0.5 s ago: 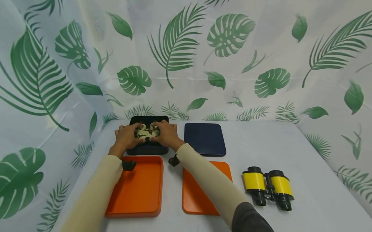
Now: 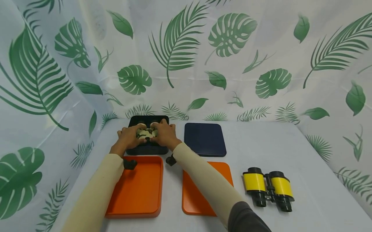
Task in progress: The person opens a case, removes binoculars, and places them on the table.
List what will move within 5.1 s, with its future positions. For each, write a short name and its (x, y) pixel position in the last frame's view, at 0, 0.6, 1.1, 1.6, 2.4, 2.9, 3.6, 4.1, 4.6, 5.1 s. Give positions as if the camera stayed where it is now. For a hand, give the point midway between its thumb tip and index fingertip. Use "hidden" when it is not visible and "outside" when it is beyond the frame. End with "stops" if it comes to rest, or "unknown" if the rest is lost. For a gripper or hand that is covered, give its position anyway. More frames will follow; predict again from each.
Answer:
camouflage binoculars: (147, 133) (147, 133) (149, 126) (160, 123) (186, 125) (201, 129) (221, 133) (230, 134) (236, 136) (243, 138)
left hand: (153, 132) (152, 131) (154, 125) (164, 122) (191, 125) (206, 128) (225, 133) (235, 133) (241, 135) (247, 138)
right hand: (156, 133) (156, 132) (158, 126) (169, 123) (195, 126) (210, 129) (230, 134) (241, 136) (247, 138) (254, 140)

